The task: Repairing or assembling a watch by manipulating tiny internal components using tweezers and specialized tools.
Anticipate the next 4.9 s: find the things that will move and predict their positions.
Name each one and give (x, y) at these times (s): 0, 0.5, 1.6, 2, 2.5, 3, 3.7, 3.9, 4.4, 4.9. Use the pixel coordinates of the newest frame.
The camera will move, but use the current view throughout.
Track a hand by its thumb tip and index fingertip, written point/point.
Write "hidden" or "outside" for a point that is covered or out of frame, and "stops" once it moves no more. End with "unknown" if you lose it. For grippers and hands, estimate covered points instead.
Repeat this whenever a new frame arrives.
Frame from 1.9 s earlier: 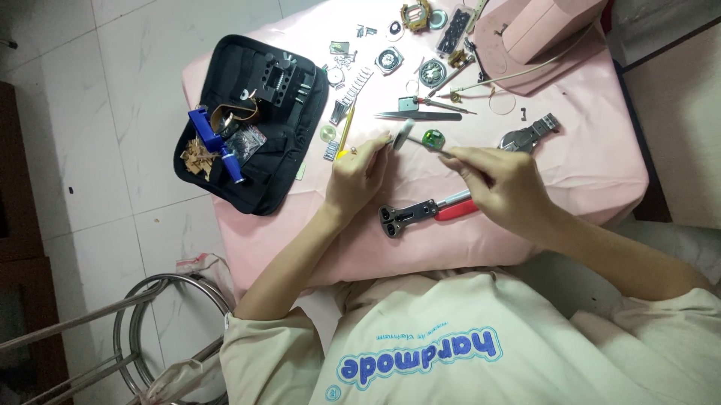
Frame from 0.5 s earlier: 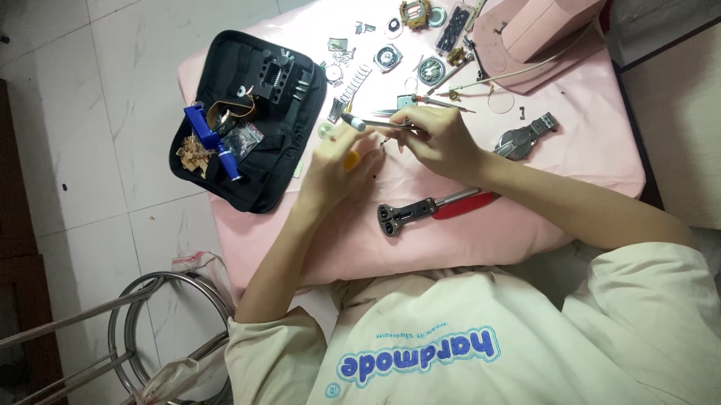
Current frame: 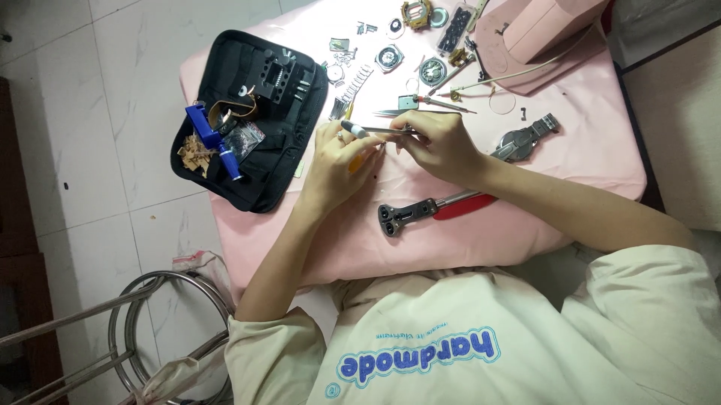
small watchmaker's hammer with white tip: (376, 130) (371, 139) (393, 120) (416, 84) (425, 80) (421, 91) (431, 109) (400, 137) (418, 126) (435, 126)
left hand: (376, 152)/(380, 143) (379, 145)/(376, 145) (382, 150)/(378, 141) (386, 149)/(384, 146) (387, 152)/(384, 151) (388, 150)/(385, 154) (387, 147)/(384, 146) (382, 151)/(379, 138) (380, 150)/(390, 141) (372, 139)/(379, 166)
right hand: (391, 132)/(389, 132) (387, 136)/(385, 137) (397, 124)/(398, 129) (406, 99)/(406, 122) (413, 94)/(408, 120) (409, 103)/(409, 127) (418, 107)/(415, 125) (407, 129)/(406, 136) (412, 123)/(403, 132) (413, 117)/(410, 130)

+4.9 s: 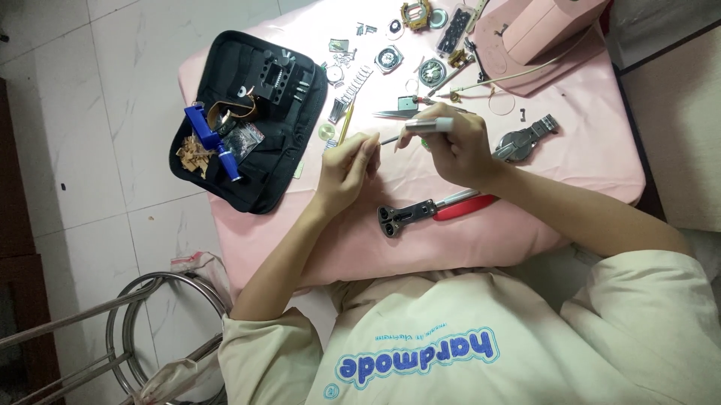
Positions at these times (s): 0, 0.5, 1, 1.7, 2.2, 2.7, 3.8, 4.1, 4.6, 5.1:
small watchmaker's hammer with white tip: (435, 126) (428, 121) (438, 112) (445, 92) (479, 65) (483, 65) (444, 119) (436, 133) (421, 166) (419, 167)
thin steel pin punch: (391, 139) (388, 135) (391, 132) (400, 132) (417, 113) (411, 115) (397, 128) (394, 131) (386, 135) (385, 140)
left hand: (372, 139)/(379, 167) (364, 135)/(381, 156) (368, 135)/(376, 160) (377, 145)/(377, 147) (367, 140)/(368, 147) (367, 138)/(385, 135) (369, 144)/(394, 138) (370, 146)/(393, 139) (374, 142)/(391, 128) (381, 143)/(388, 129)
right hand: (414, 117)/(410, 130) (414, 116)/(408, 122) (423, 115)/(414, 124) (424, 99)/(416, 123) (454, 78)/(440, 105) (454, 81)/(444, 101) (432, 115)/(419, 118) (429, 123)/(415, 125) (402, 143)/(396, 134) (397, 146)/(389, 138)

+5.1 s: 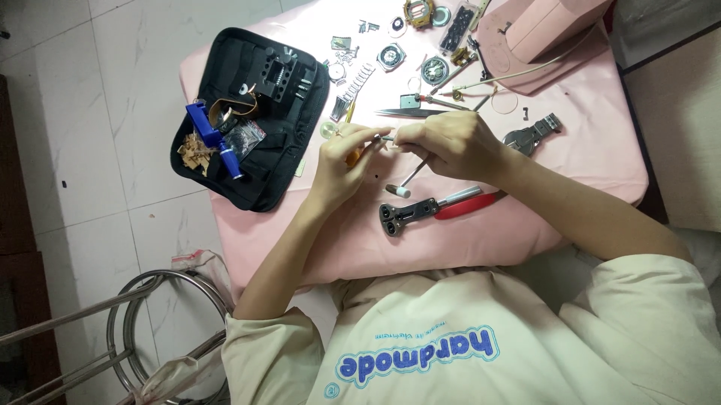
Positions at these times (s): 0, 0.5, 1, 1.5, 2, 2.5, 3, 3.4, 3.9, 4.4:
small watchmaker's hammer with white tip: (421, 165) (421, 166) (420, 162) (422, 157) (419, 152) (423, 166) (422, 164) (422, 164) (420, 149) (419, 168)
left hand: (382, 142)/(390, 127) (383, 141)/(382, 124) (385, 144)/(384, 139) (379, 142)/(383, 138) stops
right hand: (399, 145)/(391, 136) (398, 148)/(390, 137) (395, 143)/(389, 137) (401, 137)/(396, 131) (401, 136)/(402, 131) (402, 151)/(397, 146) (398, 153)/(397, 146) (404, 152)/(412, 148) (407, 140)/(416, 141) (398, 153)/(411, 151)

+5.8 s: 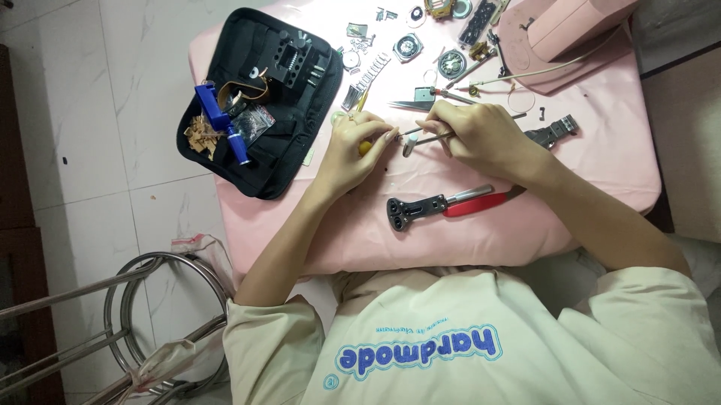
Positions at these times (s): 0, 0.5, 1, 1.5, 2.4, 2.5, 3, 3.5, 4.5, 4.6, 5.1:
small watchmaker's hammer with white tip: (436, 137) (436, 137) (437, 138) (437, 138) (438, 157) (438, 158) (437, 159) (435, 162) stops
left hand: (394, 133)/(395, 133) (393, 131)/(395, 131) (392, 133)/(392, 132) (392, 134)/(393, 132) (388, 143)/(392, 139) (389, 142)/(393, 139) (396, 136)/(394, 136) (396, 136)/(394, 139) (404, 149)/(408, 137) (404, 148)/(412, 137) (398, 151)/(409, 138)
right hand: (426, 123)/(435, 129) (427, 123)/(433, 127) (427, 124)/(431, 127) (429, 123)/(431, 128) (420, 145)/(431, 142) (419, 146)/(430, 143) (419, 146)/(430, 141) (423, 147)/(431, 144) (426, 148)/(433, 149) (426, 148)/(433, 149) (420, 151)/(428, 150)

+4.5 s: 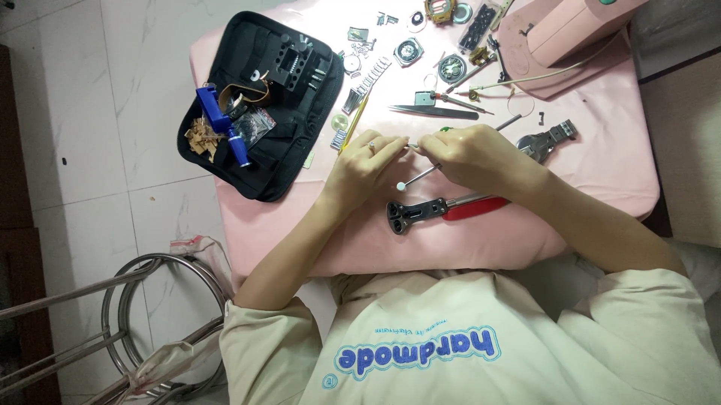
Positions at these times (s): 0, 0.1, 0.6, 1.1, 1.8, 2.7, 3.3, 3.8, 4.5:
small watchmaker's hammer with white tip: (434, 168) (434, 168) (433, 169) (431, 170) (431, 165) (481, 137) (468, 140) (464, 149) (489, 143)
right hand: (427, 152)/(434, 152) (426, 151)/(433, 152) (420, 154)/(429, 153) (425, 153)/(434, 155) (412, 150)/(413, 132) (476, 145)/(458, 138) (491, 142)/(477, 167) (485, 155)/(473, 171) (504, 147)/(489, 171)

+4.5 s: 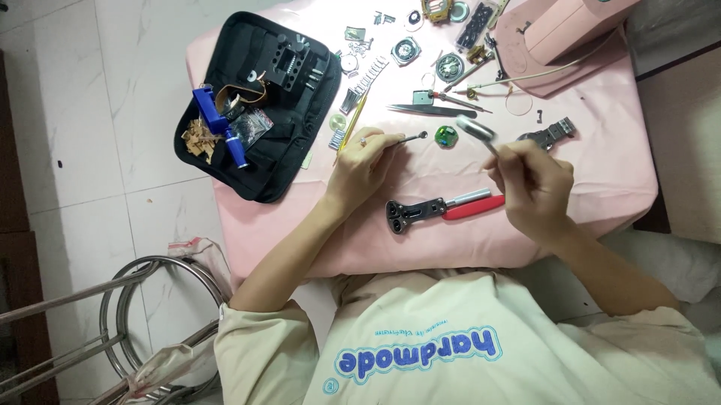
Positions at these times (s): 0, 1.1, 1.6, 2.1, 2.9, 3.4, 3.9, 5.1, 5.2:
small watchmaker's hammer with white tip: (487, 143) (448, 149) (393, 119) (396, 147) (401, 149) (400, 160) (419, 126) (409, 155) (410, 152)
tiny dark watch band link: (422, 135) hidden hidden hidden hidden hidden (396, 143) hidden hidden
left hand: (394, 144)/(400, 141) (394, 142)/(400, 141) (398, 142)/(403, 141) (384, 155)/(392, 132) (385, 158)/(396, 141) (388, 153)/(396, 142) (386, 153)/(392, 144) (382, 158)/(393, 143) (383, 159)/(395, 143)
right hand: (503, 146)/(488, 171) (467, 151)/(463, 182) (404, 132)/(398, 124) (403, 140)/(401, 139) (410, 138)/(405, 137) (402, 146)/(403, 145) (416, 126)/(418, 130) (410, 141)/(410, 144) (408, 141)/(410, 141)

